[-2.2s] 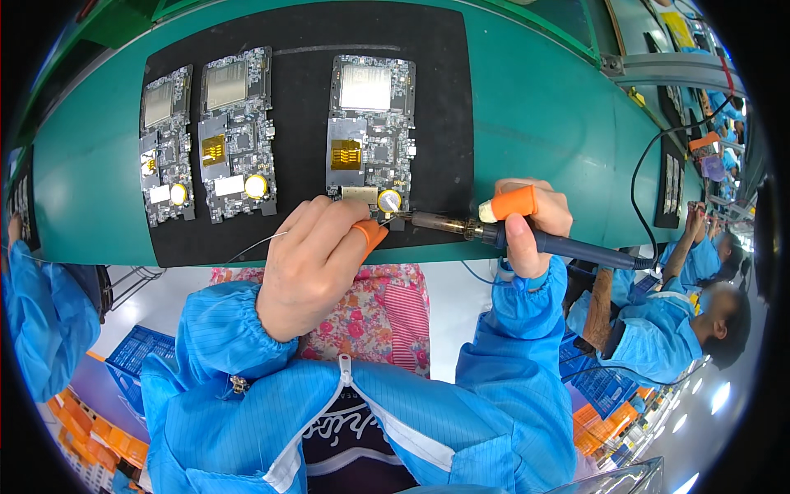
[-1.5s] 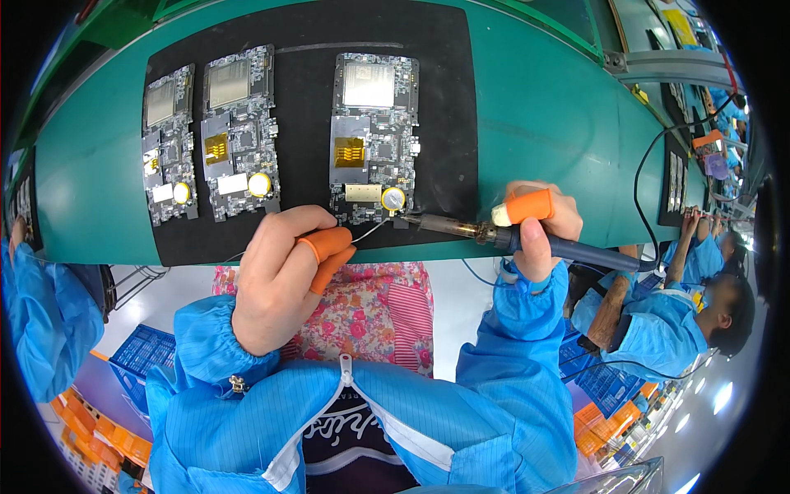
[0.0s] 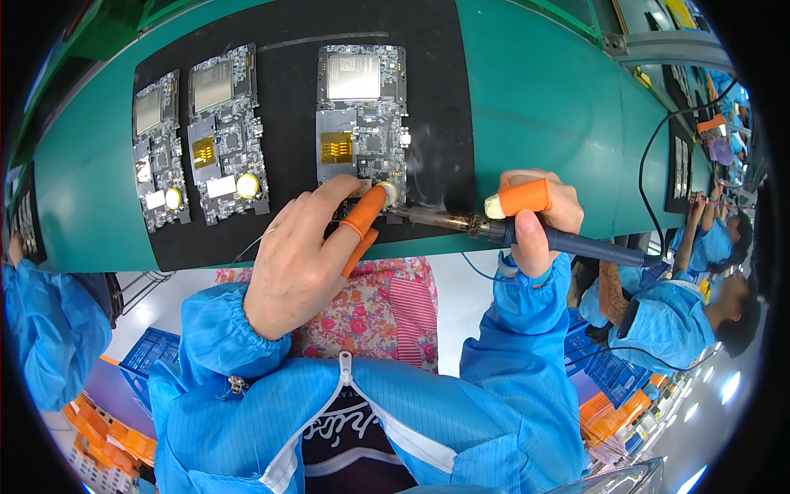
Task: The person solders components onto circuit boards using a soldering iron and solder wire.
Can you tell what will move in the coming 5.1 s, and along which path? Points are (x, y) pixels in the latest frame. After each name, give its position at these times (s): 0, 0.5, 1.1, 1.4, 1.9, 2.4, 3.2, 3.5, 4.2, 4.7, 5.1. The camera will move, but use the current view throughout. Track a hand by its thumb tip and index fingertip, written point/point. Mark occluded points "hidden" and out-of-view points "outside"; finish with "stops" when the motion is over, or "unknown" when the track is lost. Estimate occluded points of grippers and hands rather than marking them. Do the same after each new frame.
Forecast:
soldering iron with dark blue handle: (518, 233) (526, 221) (570, 200) (591, 193) (595, 146) (595, 101) (623, 140) (632, 154) (522, 42) (521, 70) (568, 117)
black mat with three circuit boards: (299, 128) (299, 128) (300, 131) (338, 102) (572, 106) (613, 129) stops
black mat with three circuit boards: (25, 220) (25, 220) (25, 220) (25, 220) (25, 220) (25, 220) hidden hidden (94, 165) (100, 186) (230, 123)
left hand: (354, 238)/(359, 208) (347, 242)/(354, 209) (151, 238)/(143, 215) (191, 224)/(166, 188) (517, 174)/(519, 126) unknown
right hand: (512, 219)/(498, 203) (541, 206)/(519, 185) (602, 182)/(572, 168) (623, 190)/(601, 177) (661, 207)/(652, 203) (635, 112)/(614, 105) (607, 78)/(583, 60) (616, 71)/(587, 53) (579, 46)/(554, 49) (598, 111)/(556, 111) (621, 168)/(595, 149)

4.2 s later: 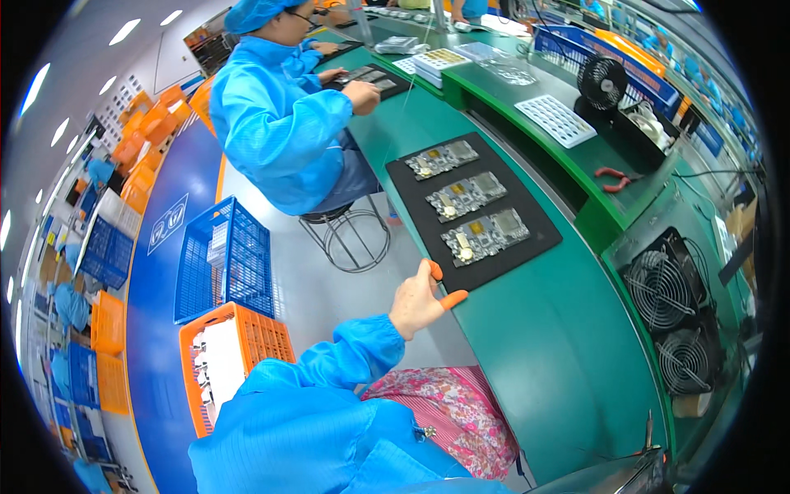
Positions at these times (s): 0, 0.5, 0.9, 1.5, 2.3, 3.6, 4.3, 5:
soldering iron with dark blue handle: (648, 438) (640, 449) (634, 475) outside (576, 441) (567, 432) (573, 436) (562, 434)
black mat with three circuit boards: (469, 205) (467, 227) (552, 345) (577, 377) (569, 382) stops
left hand: (461, 297)/(436, 279) (450, 317)/(452, 334) (551, 460)/(542, 474) (540, 443)/(556, 467) (499, 371)/(504, 359) (500, 378)/(512, 369) (489, 355)/(507, 345) (494, 369)/(505, 360)
right hand: (662, 453)/(653, 449) (644, 477)/(633, 470) outside/(629, 493) outside/(645, 490) (579, 420)/(577, 415) (566, 416)/(569, 410) (574, 422)/(576, 415) (559, 417)/(564, 409)

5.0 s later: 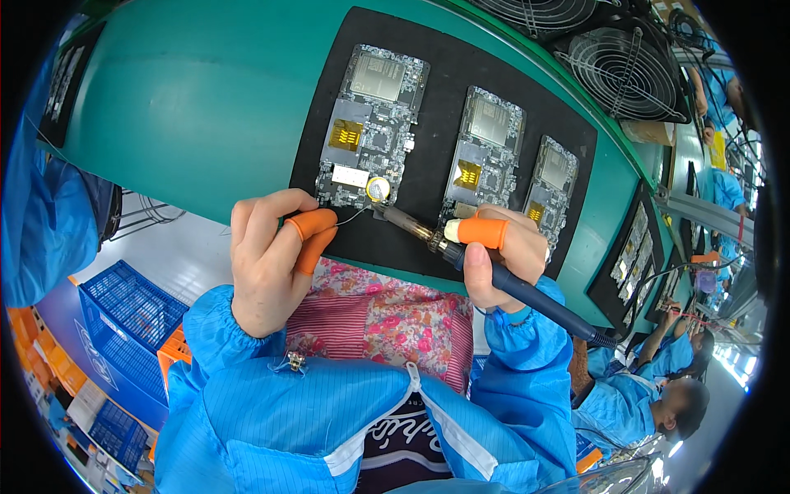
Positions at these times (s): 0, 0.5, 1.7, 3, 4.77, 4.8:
soldering iron with dark blue handle: (489, 270) (488, 272) (568, 290) (564, 289) (594, 292) (595, 293)
thin silver solder wire: (338, 224) (354, 213) (447, 247) (430, 245) (510, 275) (510, 275)
left hand: (322, 234)/(320, 219) (336, 222)/(337, 207) (426, 254)/(433, 247) (413, 249)/(423, 237) (485, 266)/(504, 255) (484, 270)/(502, 259)
right hand: (467, 245)/(467, 228) (465, 246)/(464, 231) (560, 270)/(555, 256) (560, 272)/(555, 260) (609, 285)/(593, 264) (607, 286)/(593, 265)

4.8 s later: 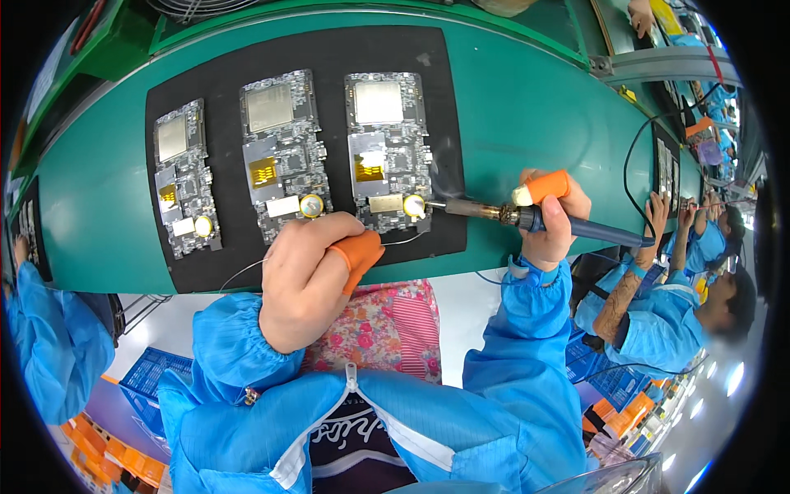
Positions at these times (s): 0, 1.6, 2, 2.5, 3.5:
soldering iron with dark blue handle: (538, 219) (537, 237) (529, 243) (525, 243) (550, 230)
thin silver solder wire: (384, 245) (364, 232) (380, 236) (392, 229) hidden
left hand: (357, 249)/(352, 233) (347, 240)/(356, 220) (367, 249)/(366, 235) (373, 245)/(374, 233) (169, 240)/(160, 218)
right hand: (549, 204)/(524, 185) (535, 219)/(523, 207) (516, 227)/(507, 216) (510, 225)/(502, 217) (548, 210)/(530, 202)

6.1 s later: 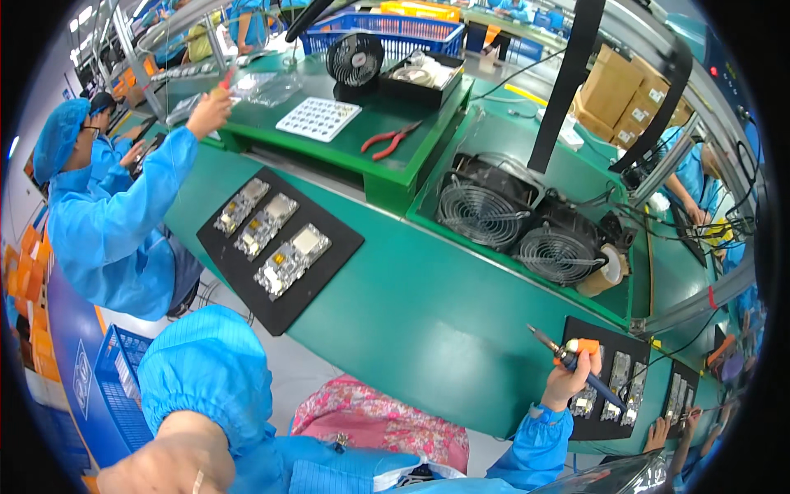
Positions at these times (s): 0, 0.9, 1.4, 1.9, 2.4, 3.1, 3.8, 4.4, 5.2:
soldering iron with dark blue handle: (580, 368) (556, 377) (581, 402) (542, 397) (467, 370) (458, 371) (457, 371) (461, 369) (449, 372)
thin silver solder wire: hidden hidden (502, 447) (436, 410) (357, 354) (369, 352) (380, 350) (352, 348) (368, 350)
black mat with three circuit boards: (274, 241) (285, 259) (426, 324) (435, 331) stops
right hand: (590, 351)/(575, 346) (566, 358)/(551, 353) (597, 391)/(590, 374) (552, 385)/(545, 369) (453, 351)/(450, 348) (440, 356)/(440, 351) (439, 355)/(440, 352) (446, 352)/(445, 348) (431, 358)/(432, 353)

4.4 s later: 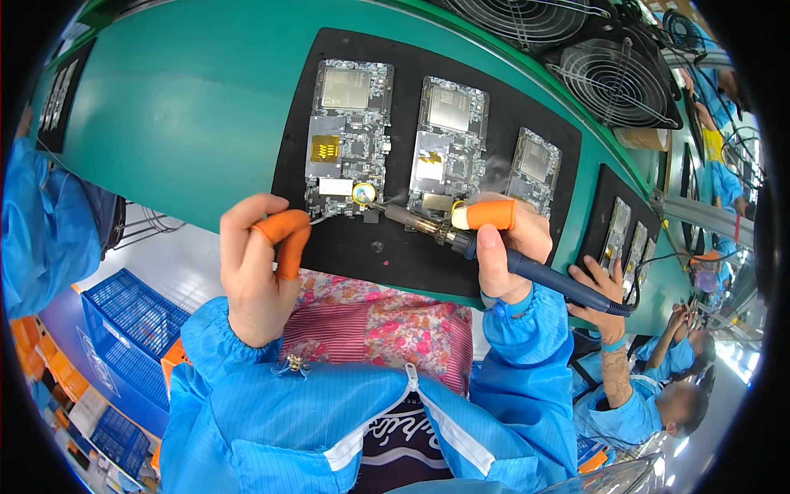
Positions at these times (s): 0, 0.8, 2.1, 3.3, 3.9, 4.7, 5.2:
soldering iron with dark blue handle: (501, 257) (481, 259) (555, 271) (555, 273) (561, 272) (548, 275) (548, 274)
thin silver solder wire: (312, 224) (338, 219) (363, 238) (438, 235) (401, 230) (423, 237) (441, 224)
left hand: (299, 232)/(296, 218) (322, 228)/(323, 214) (345, 242)/(340, 230) (420, 246)/(424, 236) (384, 237)/(396, 216) (406, 243)/(416, 231) (417, 234)/(428, 223)
right hand: (476, 225)/(472, 216) (449, 232)/(449, 222) (545, 251)/(540, 231) (540, 249)/(537, 240) (553, 251)/(546, 239) (532, 252)/(529, 243) (533, 253)/(530, 243)

